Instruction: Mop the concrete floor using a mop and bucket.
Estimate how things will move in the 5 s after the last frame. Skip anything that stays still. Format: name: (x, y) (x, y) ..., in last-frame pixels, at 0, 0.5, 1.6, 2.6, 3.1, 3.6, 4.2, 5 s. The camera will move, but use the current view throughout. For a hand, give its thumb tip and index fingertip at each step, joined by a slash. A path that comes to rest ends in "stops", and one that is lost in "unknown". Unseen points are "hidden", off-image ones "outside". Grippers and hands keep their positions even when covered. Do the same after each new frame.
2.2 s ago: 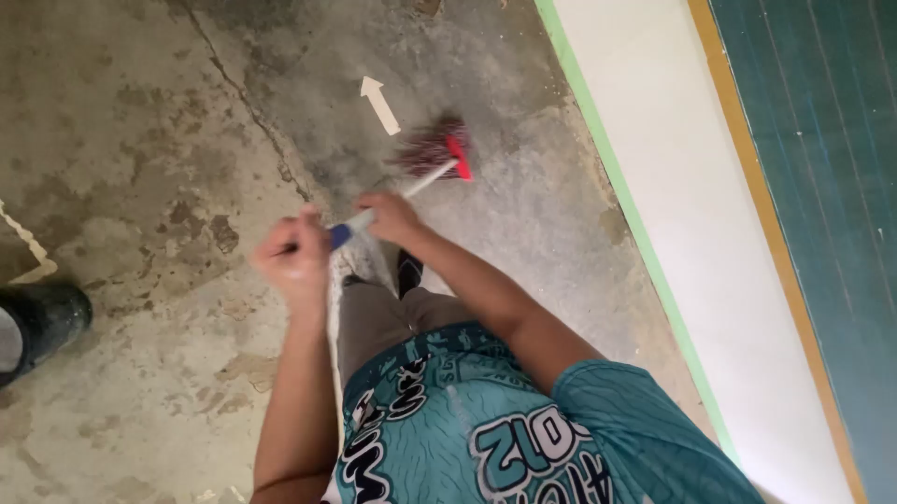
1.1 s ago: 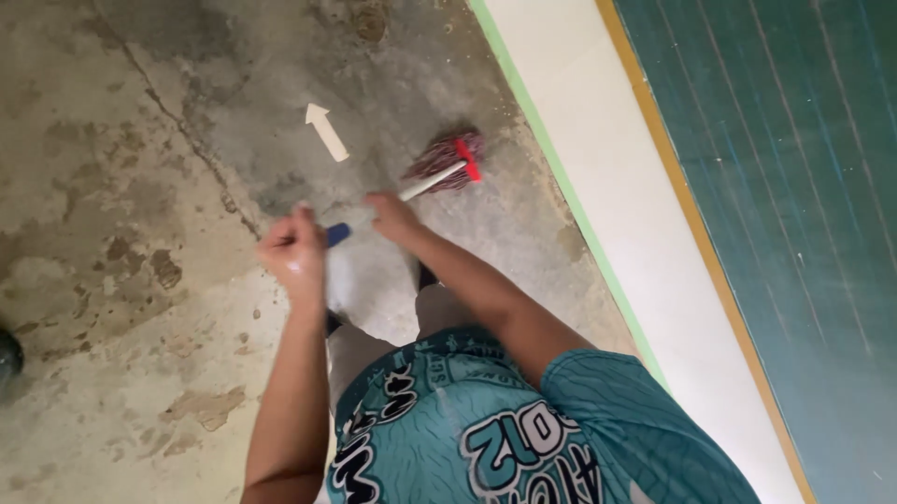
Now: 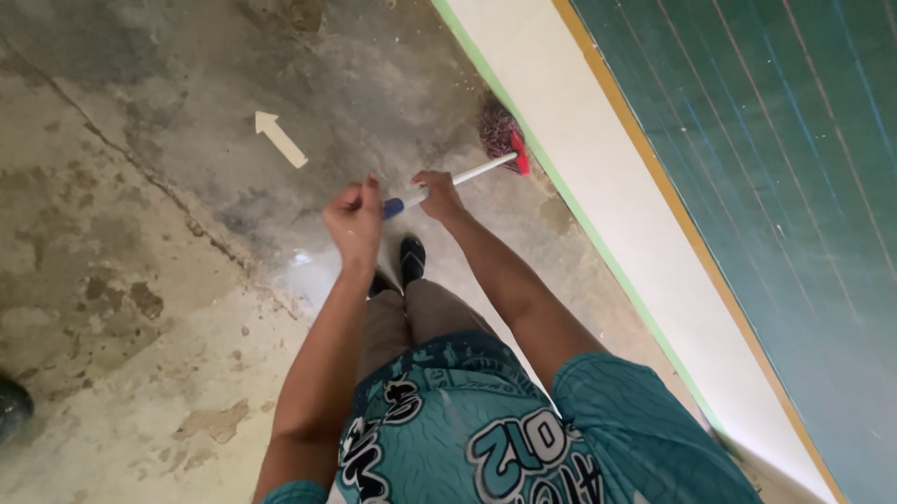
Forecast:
string mop with red head and white-and-blue handle: (462, 176) (384, 198) (531, 171) (404, 217) (511, 212) (356, 324) (450, 273) (540, 262)
left hand: (369, 183)/(370, 214) (218, 259)/(236, 310) (458, 184)/(465, 223) (336, 311)/(368, 346) (446, 258)/(451, 288) (263, 479)/outside (376, 349)/(376, 376) (474, 329)/(482, 358)
right hand: (420, 193)/(415, 185) (340, 236)/(324, 227) (461, 199)/(453, 187) (354, 276)/(339, 272) (458, 237)/(448, 228) (320, 368)/(304, 366) (410, 284)/(398, 277) (477, 280)/(468, 274)

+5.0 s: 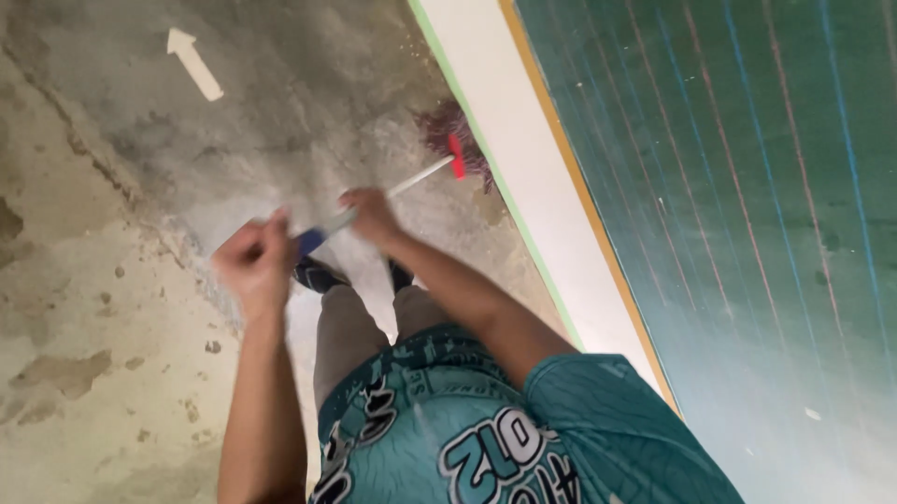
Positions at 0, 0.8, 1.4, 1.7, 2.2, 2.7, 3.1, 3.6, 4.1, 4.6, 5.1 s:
string mop with red head and white-and-blue handle: (401, 188) (391, 212) (436, 203) (430, 208) (410, 171) (413, 199) (322, 231) (403, 226) (126, 308) (357, 245) (379, 254)
left hand: (278, 216)/(285, 251) (253, 287)/(267, 326) (320, 244)/(325, 255) (311, 263)/(319, 285) (273, 216)/(283, 245) (299, 255)/(308, 283) (174, 331)/(204, 374) (292, 279)/(302, 300) outside (224, 290)/(229, 310) (216, 312)/(228, 334)
right hand: (352, 214)/(341, 205) (330, 259)/(325, 255) (380, 229)/(384, 223) (376, 233)/(361, 227) (350, 194)/(336, 187) (361, 228)/(350, 216) (274, 267)/(260, 265) (369, 247)/(354, 239) (101, 350)/(87, 357) (331, 250)/(331, 241) (339, 268)/(324, 259)

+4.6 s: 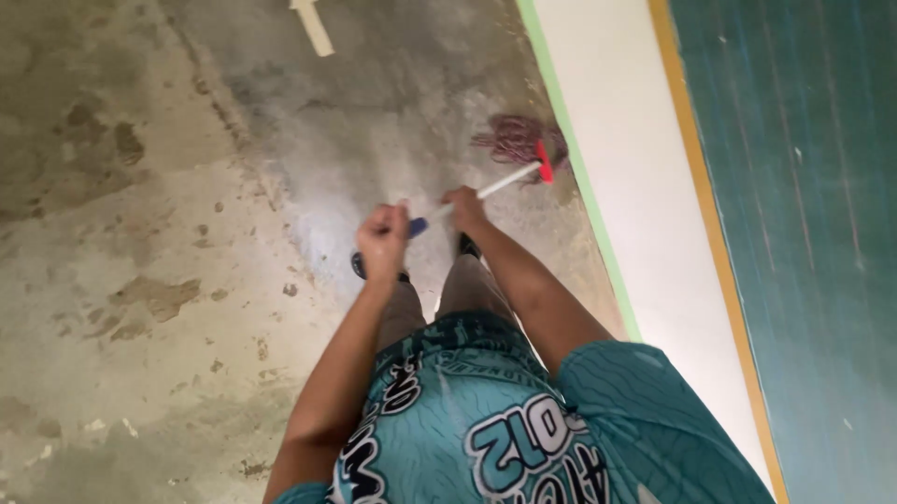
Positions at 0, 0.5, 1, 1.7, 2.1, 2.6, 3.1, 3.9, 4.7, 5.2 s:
string mop with red head and white-and-blue handle: (491, 189) (525, 193) (504, 208) (481, 225) (388, 246) (424, 233) (325, 277) (422, 265) (326, 271) (362, 236)
left hand: (398, 201)/(397, 222) (421, 204)/(426, 228) (385, 255)/(401, 279) (393, 269)/(398, 279) (257, 315)/(270, 333) (323, 277)/(326, 290) (130, 378)/(151, 398) (324, 342)/(332, 355) (172, 337)/(183, 348) (234, 289)/(245, 295)
right hand: (443, 203)/(443, 195) (461, 215)/(449, 204) (433, 243)/(418, 235) (419, 250)/(407, 242) (349, 269)/(325, 258) (404, 245)/(397, 224) (294, 297)/(287, 282) (388, 286)/(383, 271) (315, 285)/(297, 266) (355, 246)/(346, 233)

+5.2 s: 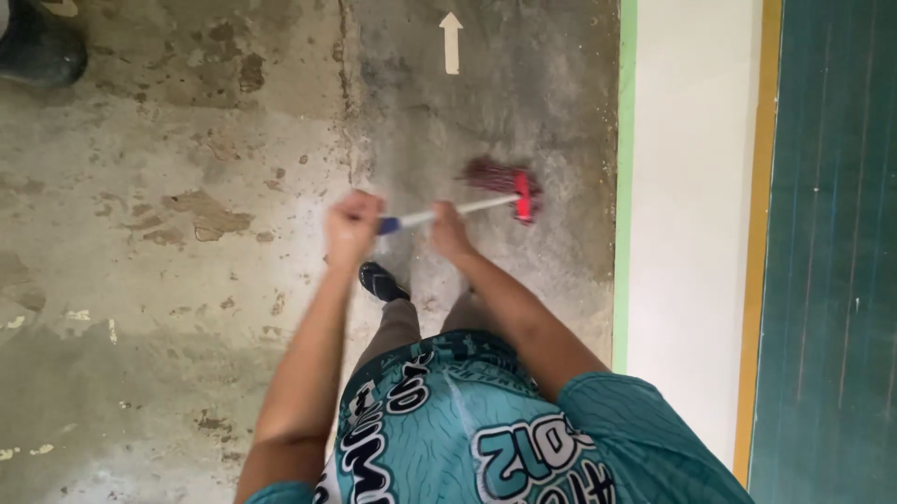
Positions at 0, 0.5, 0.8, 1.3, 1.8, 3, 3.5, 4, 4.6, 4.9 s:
string mop with red head and white-and-blue handle: (465, 207) (340, 186) (373, 173) (436, 164) (127, 105) (81, 95) (154, 94) (148, 97) (156, 86) (194, 102)
left hand: (376, 198)/(379, 207) (186, 177)/(196, 192) (215, 150)/(220, 157) (358, 143)/(357, 155) outside outside outside outside outside outside
right hand: (435, 219)/(433, 205) (311, 210)/(303, 192) (336, 187)/(330, 171) (405, 180)/(399, 172) (135, 140)/(109, 124) (84, 131)/(51, 107) (138, 133)/(125, 119) (131, 133)/(103, 104) (126, 149)/(98, 126) (158, 154)/(140, 124)

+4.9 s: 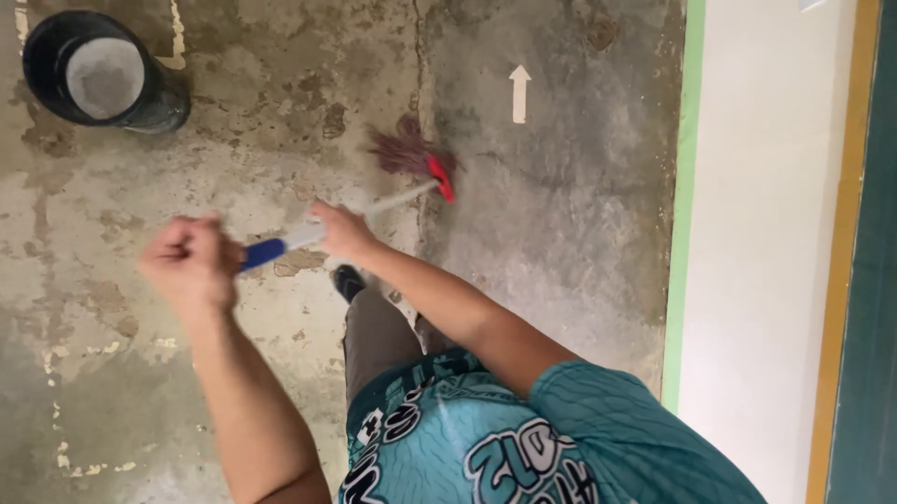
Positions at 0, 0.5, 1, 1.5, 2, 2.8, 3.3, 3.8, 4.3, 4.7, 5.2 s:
string mop with red head and white-and-blue handle: (376, 207) (401, 237) (114, 181) (320, 230) (51, 175) (122, 210) (198, 213) outside outside outside (75, 218)
left hand: (205, 218)/(219, 234) (268, 211)/(272, 226) outside (183, 183)/(184, 200) outside outside outside/(2, 216) outside outside outside outside
right hand: (320, 239)/(308, 213) (357, 241)/(348, 238) (122, 195)/(93, 174) (306, 223)/(295, 209) (68, 206)/(38, 179) (100, 241)/(79, 219) (194, 229)/(183, 212) outside (23, 209)/(13, 199) outside (79, 234)/(77, 229)

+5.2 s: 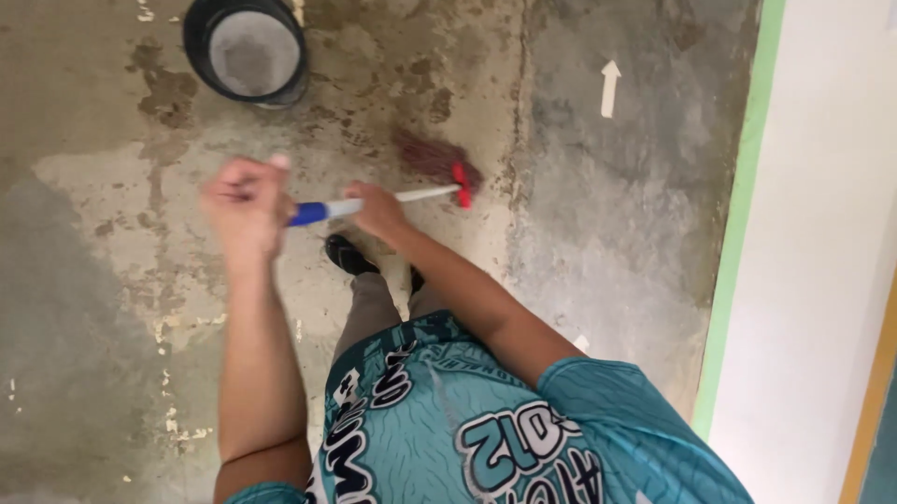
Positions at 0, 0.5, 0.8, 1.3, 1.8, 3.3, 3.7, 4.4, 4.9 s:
string mop with red head and white-and-blue handle: (406, 196) (433, 205) (374, 184) (449, 177) (156, 230) (173, 201) outside (136, 179) outside
left hand: (278, 159)/(276, 180) (315, 205)/(312, 215) (248, 208)/(257, 241) (357, 194)/(353, 211) outside outside outside outside outside
right hand: (350, 208)/(346, 203) (367, 223)/(358, 217) (322, 217)/(301, 198) (407, 197)/(400, 192) (100, 256)/(67, 222) (173, 230)/(156, 227) outside (149, 206)/(132, 205) outside

